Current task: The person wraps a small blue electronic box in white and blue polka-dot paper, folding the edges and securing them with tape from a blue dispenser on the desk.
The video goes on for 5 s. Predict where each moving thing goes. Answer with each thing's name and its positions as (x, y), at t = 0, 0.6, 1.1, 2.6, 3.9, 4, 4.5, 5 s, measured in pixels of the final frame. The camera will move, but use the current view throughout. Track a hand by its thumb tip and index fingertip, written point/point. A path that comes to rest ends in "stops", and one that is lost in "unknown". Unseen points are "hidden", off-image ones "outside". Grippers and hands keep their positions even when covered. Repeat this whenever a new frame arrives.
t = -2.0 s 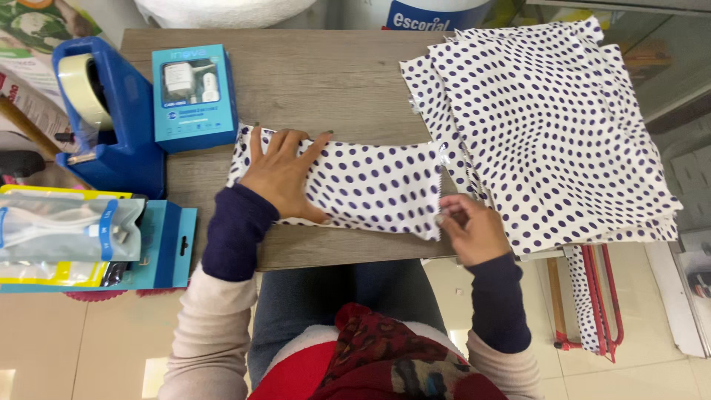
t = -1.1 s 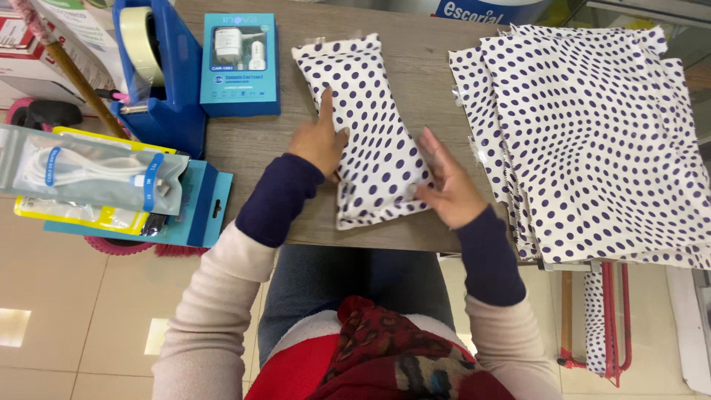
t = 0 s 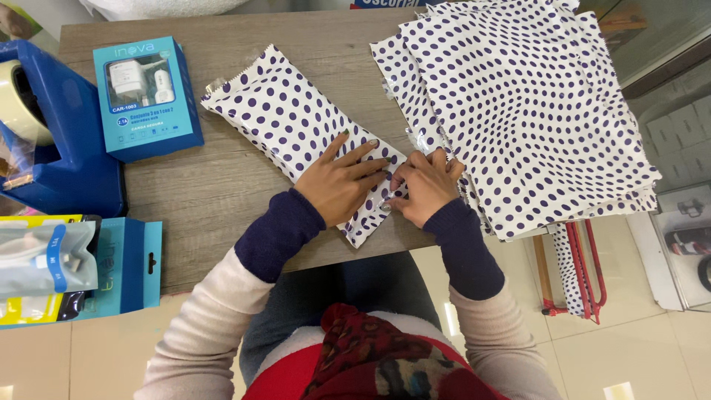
white polka-dot wrapping paper sheet: (311, 136) (309, 138) (309, 137) (319, 142) (324, 158) stops
left hand: (368, 186)/(384, 176) (366, 185)/(380, 173) (393, 216)/(378, 207) (304, 194)/(298, 126) (386, 219)/(392, 197) (380, 212)/(384, 192) stops
right hand: (392, 201)/(398, 190) (411, 205)/(414, 206) (412, 209)/(414, 204) (367, 226)/(393, 225) (418, 182)/(423, 183) (421, 181)/(425, 181) stops

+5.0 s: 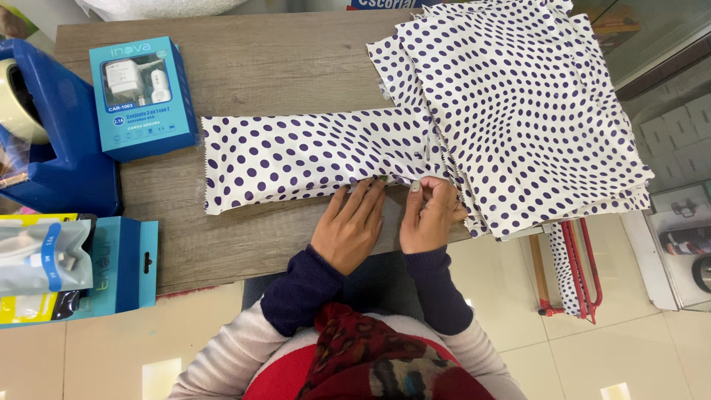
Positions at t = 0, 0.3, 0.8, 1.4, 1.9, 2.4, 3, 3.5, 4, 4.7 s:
white polka-dot wrapping paper sheet: (319, 156) (322, 150) (323, 149) (322, 148) (327, 151) (329, 145) (322, 151) (311, 151) (323, 130) (323, 133)
left hand: (381, 214)/(385, 191) (381, 211)/(386, 197) (393, 170)/(390, 173) (393, 170)/(390, 174) (358, 186)/(350, 159) (313, 196)/(297, 160) (293, 248)/(301, 214) (290, 278)/(285, 247) (265, 244)/(268, 231) (290, 251)/(289, 253)
right hand: (420, 185)/(421, 185) (420, 188)/(424, 187) (433, 186)/(449, 182) (406, 173)/(406, 171) (417, 164)/(428, 183) (407, 176)/(405, 172) (357, 180)/(359, 156) (300, 243)/(315, 201) (361, 208)/(348, 185) (329, 234)/(339, 236)

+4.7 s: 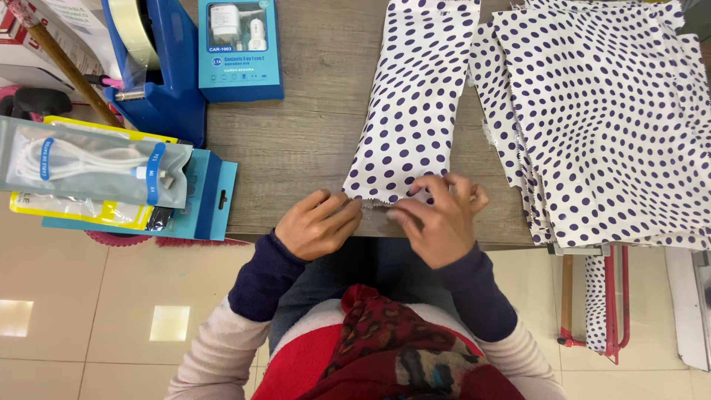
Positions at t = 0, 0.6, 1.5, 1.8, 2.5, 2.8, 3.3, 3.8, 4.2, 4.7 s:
white polka-dot wrapping paper sheet: (413, 102) (411, 110) (411, 110) (409, 113) (411, 115) (414, 113) (398, 103) (391, 89) (376, 80) (427, 100)
left hand: (359, 212)/(355, 215) (359, 219)/(366, 217) (368, 215)/(365, 215) (371, 212)/(368, 215) (385, 239)/(364, 224) (394, 247)/(380, 218) (376, 224)/(374, 202) (387, 170)/(387, 176) (394, 129)/(403, 122) (383, 133)/(401, 130)
right hand: (395, 205)/(403, 209) (425, 228)/(413, 227) (431, 223)/(417, 225) (426, 226)/(419, 223) (430, 234)/(420, 234) (428, 248)/(415, 234) (431, 242)/(419, 216) (422, 194)/(431, 182) (409, 187)/(397, 170) (440, 118)/(447, 98)

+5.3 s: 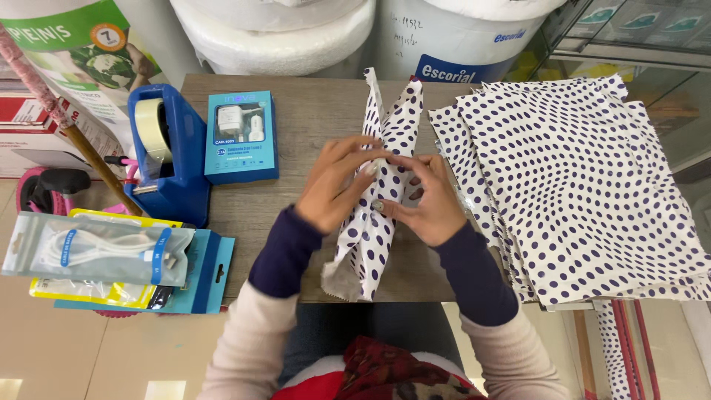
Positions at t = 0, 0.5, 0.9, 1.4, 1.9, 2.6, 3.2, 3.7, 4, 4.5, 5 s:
left hand: (370, 169)/(387, 157) (363, 153)/(356, 156) (343, 172)/(350, 159) (353, 171)/(349, 169) (356, 174)/(352, 171) (361, 179)/(354, 173) (367, 190)/(361, 182) (367, 203)/(363, 192) (362, 210)/(361, 189) (350, 191)/(352, 182) (380, 218)/(376, 207)
right hand: (375, 204)/(394, 158) (374, 196)/(380, 157) (376, 180)/(377, 159) (364, 152)/(367, 130) (356, 153)/(359, 133) (356, 157)/(361, 136) (360, 156)/(360, 136) stops

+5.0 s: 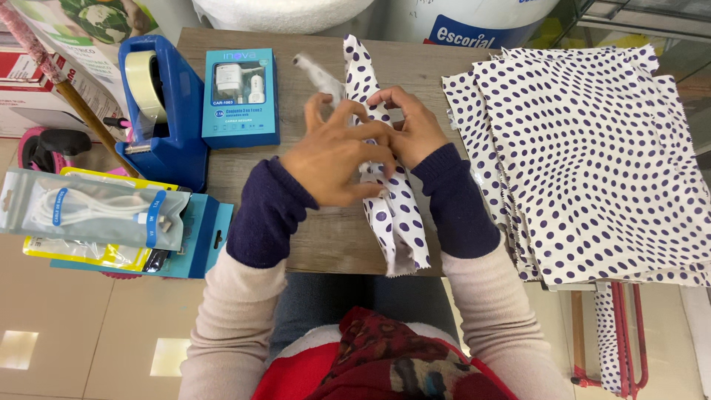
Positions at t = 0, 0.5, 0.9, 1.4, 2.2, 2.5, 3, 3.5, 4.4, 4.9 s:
white polka-dot wrapping paper sheet: (383, 164) (386, 163) (388, 165) (391, 166) (381, 163) (394, 160) (373, 170) (356, 177) (538, 122) (669, 157)
small blue charger box: hidden hidden hidden hidden hidden (376, 185) (396, 186) (419, 171) (474, 135) (520, 105)
left hand: (388, 188)/(383, 177) (372, 201)/(374, 186) (382, 198)/(396, 184) (392, 199)/(396, 185) (356, 217)/(361, 203) (359, 215)/(367, 198) (333, 206)/(334, 213) (290, 212)/(297, 235) (537, 26)/(494, 36) unknown
right hand: (369, 118)/(368, 94) (370, 117)/(369, 95) (373, 120)/(371, 95) (371, 118)/(370, 95) (376, 121)/(373, 99) (426, 114)/(411, 96) (429, 159)/(448, 122) (382, 220)/(406, 164) (489, 198)/(504, 152) (670, 249)/(672, 200)

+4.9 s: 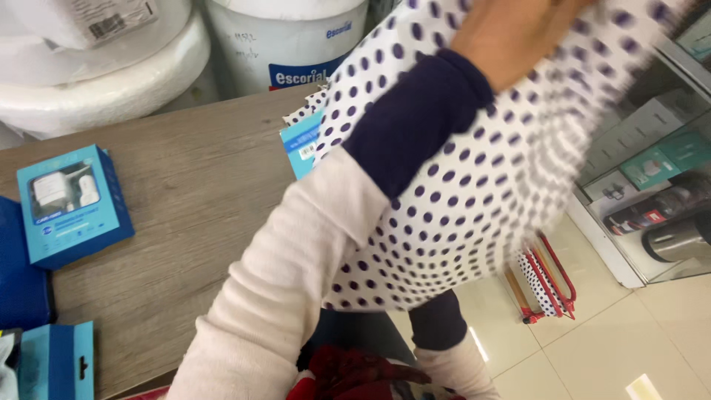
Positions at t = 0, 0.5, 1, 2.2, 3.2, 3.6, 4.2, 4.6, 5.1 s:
white polka-dot wrapping paper sheet: (428, 147) (493, 134) (423, 160) (419, 165) (447, 141) (421, 141) (420, 164) stops
small blue charger box: (303, 144) (573, 247) (575, 214) (455, 159) (388, 131) (444, 163) (541, 145) (128, 173) (4, 233)
right hand: (461, 214)/(453, 174) (607, 240)/(566, 199) (606, 249)/(577, 211) (428, 192)/(443, 161) (389, 170)/(387, 136) (437, 209)/(442, 166) (521, 199)/(569, 144) (186, 204)/(173, 137) (28, 252)/(52, 204)

